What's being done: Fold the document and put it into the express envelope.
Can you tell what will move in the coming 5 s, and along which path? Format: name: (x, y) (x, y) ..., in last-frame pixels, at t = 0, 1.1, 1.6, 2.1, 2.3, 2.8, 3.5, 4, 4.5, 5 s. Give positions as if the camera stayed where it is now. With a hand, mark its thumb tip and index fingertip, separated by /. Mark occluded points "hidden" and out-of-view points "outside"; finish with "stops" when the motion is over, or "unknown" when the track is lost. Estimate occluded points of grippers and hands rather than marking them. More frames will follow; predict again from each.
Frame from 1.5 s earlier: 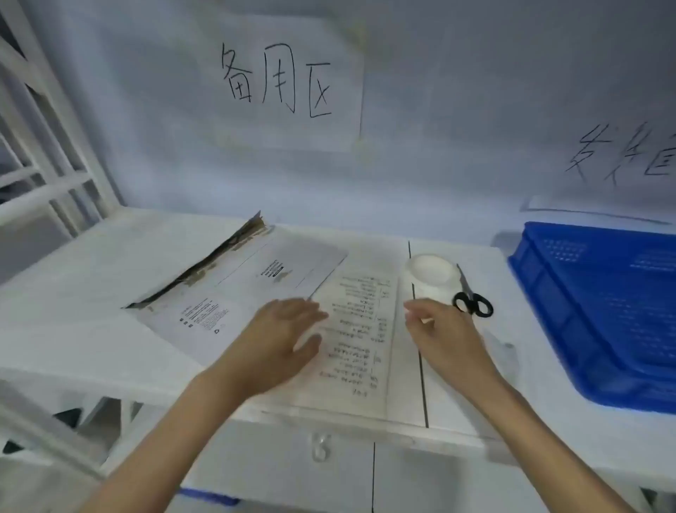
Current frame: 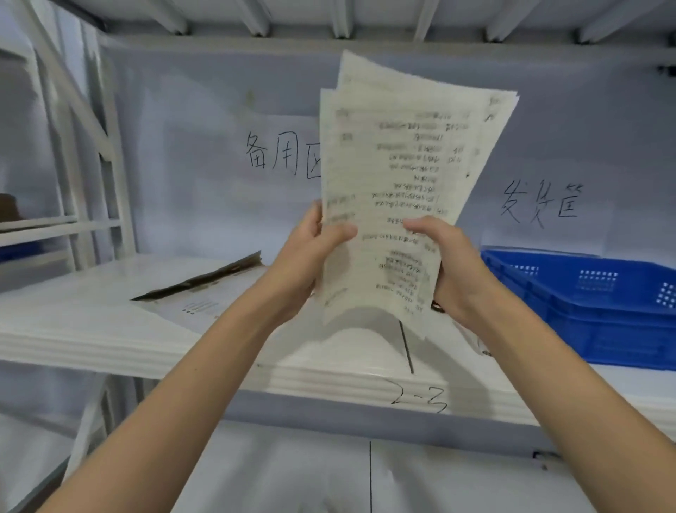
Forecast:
handwritten paper sheets: (396, 196) (390, 246) (394, 262) (367, 279) (362, 279) (345, 281) (338, 311) (334, 323) (323, 326) hidden
white express envelope: (211, 296) (225, 293) (276, 337) (277, 367) (280, 378) (273, 388) (279, 399) (271, 404) (257, 406) (265, 402)
left hand: (352, 228)/(351, 209) (302, 285)/(301, 291) (264, 295)/(237, 326) (288, 316)/(278, 297) (292, 323)/(284, 308) (300, 321)/(294, 301) (303, 328)/(284, 303) (289, 309)/(281, 305) (270, 323)/(254, 287) (265, 304)/(255, 277)
right hand: (401, 223)/(389, 203) (420, 268)/(410, 252) (409, 286)/(400, 271) (383, 295)/(372, 280) (383, 289)/(370, 275) (369, 288)/(354, 278) (352, 313)/(348, 307) (321, 310)/(312, 304) (295, 318)/(291, 324) (314, 324)/(294, 323)

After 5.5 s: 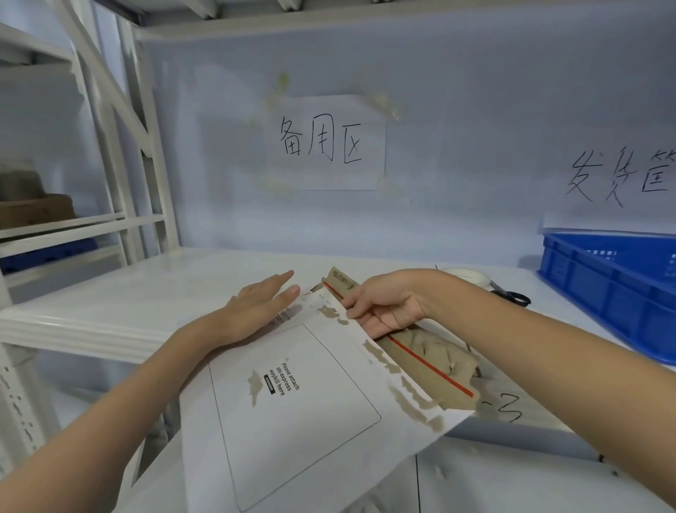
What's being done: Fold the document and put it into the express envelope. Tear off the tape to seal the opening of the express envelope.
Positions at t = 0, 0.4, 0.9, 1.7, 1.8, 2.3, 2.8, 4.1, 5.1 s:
white express envelope: (306, 400) (307, 398) (320, 407) (316, 401) (319, 402) (360, 349) (381, 362) (399, 358) (408, 355)
roll of white tape: (465, 279) (465, 279) (465, 279) (465, 279) (465, 279) hidden hidden (442, 264) (370, 277)
left hand: (297, 288)/(294, 269) (293, 292)/(291, 276) (291, 314)/(286, 284) (287, 305)/(285, 284) (295, 313)/(287, 295) (308, 311)/(269, 316) (337, 326)/(319, 267) (348, 312)/(350, 299) (369, 280)/(365, 270)
right hand: (350, 321)/(328, 321) (351, 323)/(327, 308) (373, 328)/(341, 318) (331, 308)/(316, 320) (332, 310)/(318, 320) (422, 273)/(415, 261) (452, 292)/(441, 288) (453, 264)/(448, 271) (378, 282)/(372, 283)

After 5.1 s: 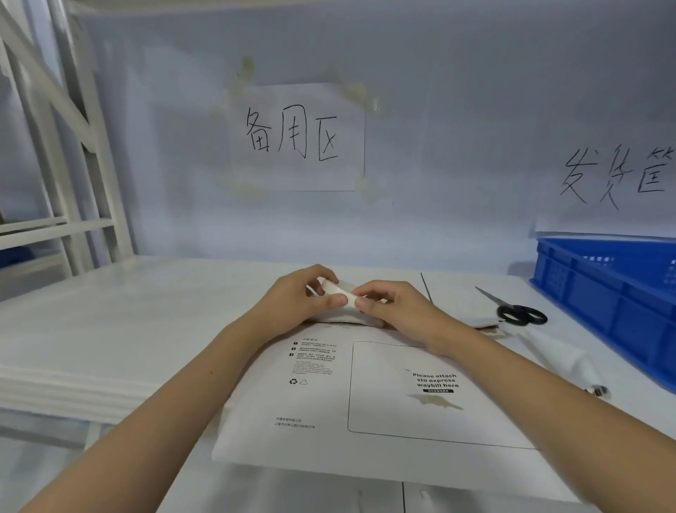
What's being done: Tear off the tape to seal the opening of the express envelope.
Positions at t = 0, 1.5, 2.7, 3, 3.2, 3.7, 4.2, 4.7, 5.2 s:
roll of white tape: (343, 297) (349, 272) (345, 286) (344, 288) (345, 285) (343, 282) (343, 283) (341, 290) (335, 277)
left hand: (345, 297)/(340, 285) (320, 253)/(336, 273) (335, 265)/(334, 293) (342, 276)/(337, 293) (337, 272)/(339, 289) (321, 260)/(335, 276) (331, 266)/(337, 279) (344, 276)/(336, 299) (319, 249)/(332, 277)
right hand: (355, 300)/(348, 301) (355, 278)/(350, 264) (354, 291)/(356, 290) (353, 290)/(355, 288) (356, 285)/(358, 281) (354, 289)/(352, 263) (356, 288)/(371, 294) (350, 289)/(359, 287) (360, 278)/(362, 277)

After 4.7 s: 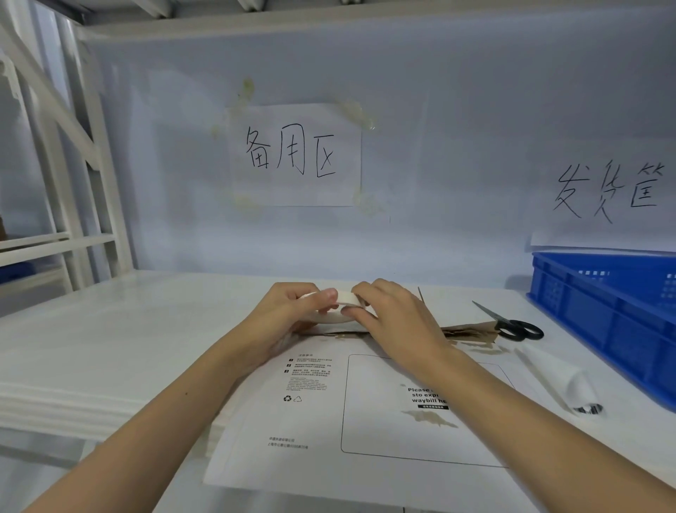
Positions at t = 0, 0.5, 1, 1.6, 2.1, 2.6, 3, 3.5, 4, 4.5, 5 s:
roll of white tape: (336, 306) (330, 293) (334, 303) (336, 295) (331, 312) (328, 307) (341, 306) (338, 324) (349, 316) (347, 308) (340, 301)
left hand: (339, 292)/(331, 314) (314, 265)/(328, 292) (323, 292)/(339, 303) (325, 274)/(335, 292) (344, 298)/(323, 326) (329, 288)/(325, 308) (320, 298)/(335, 308) (322, 314)/(332, 329) (325, 321)/(347, 313) (319, 310)/(331, 311) (318, 311)/(321, 318)
right hand: (345, 304)/(355, 302) (356, 294)/(358, 292) (359, 297)/(363, 303) (355, 287)/(363, 286) (340, 305)/(344, 304) (346, 305)/(359, 314) (354, 289)/(360, 297) (349, 305)/(336, 281) (360, 290)/(365, 308) (365, 283)/(357, 283) (346, 298)/(347, 262)

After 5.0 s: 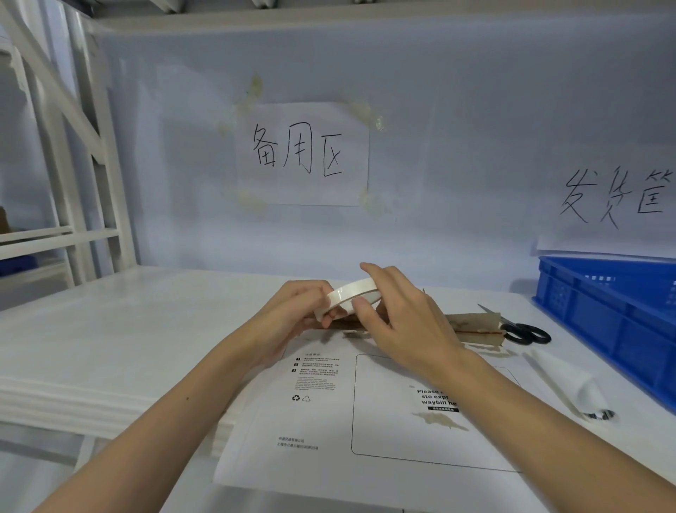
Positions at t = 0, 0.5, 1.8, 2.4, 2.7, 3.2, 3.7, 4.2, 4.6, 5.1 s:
roll of white tape: (350, 301) (351, 305) (350, 307) (353, 310) (353, 314) stops
left hand: (326, 310)/(330, 318) (332, 316)/(328, 328) (329, 319)/(342, 321) (331, 318)/(349, 317) (338, 326)/(356, 321) (336, 323)/(354, 320) (331, 331)/(352, 324) (335, 334)/(348, 326) (331, 328)/(350, 324) (330, 325)/(349, 324)
right hand: (357, 298)/(357, 261) (337, 316)/(343, 271) (371, 300)/(358, 269) (367, 295)/(366, 292) (369, 297)/(367, 297) (373, 300)/(369, 298) (378, 311)/(370, 301) (379, 315)/(369, 302) stops

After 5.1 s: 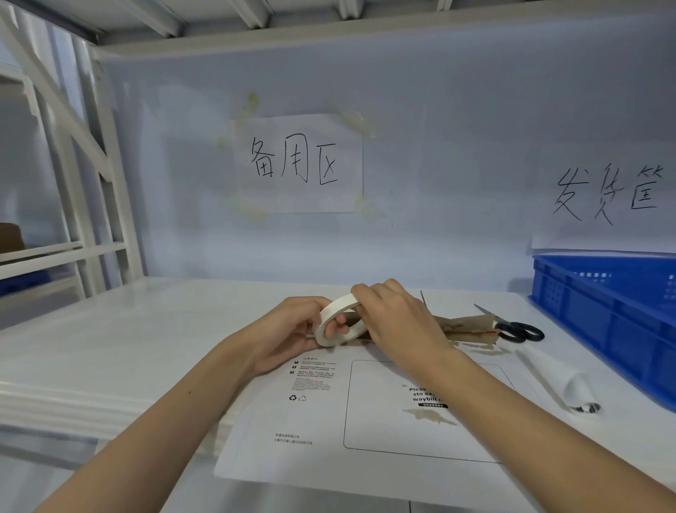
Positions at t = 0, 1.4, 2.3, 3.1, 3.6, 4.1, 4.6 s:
roll of white tape: (343, 319) (343, 320) (345, 318) (350, 284) (346, 298) (342, 289) (357, 265)
left hand: (324, 329)/(343, 327) (323, 326)/(344, 328) (326, 307)/(351, 311) (316, 279)/(322, 278) (313, 291)/(318, 298) (285, 272)/(290, 280) (316, 266)/(321, 271)
right hand: (372, 320)/(362, 304) (369, 317)/(364, 306) (361, 303)/(369, 304) (355, 291)/(369, 291) (342, 314)/(370, 309) (355, 298)/(371, 297) (367, 264)/(368, 258)

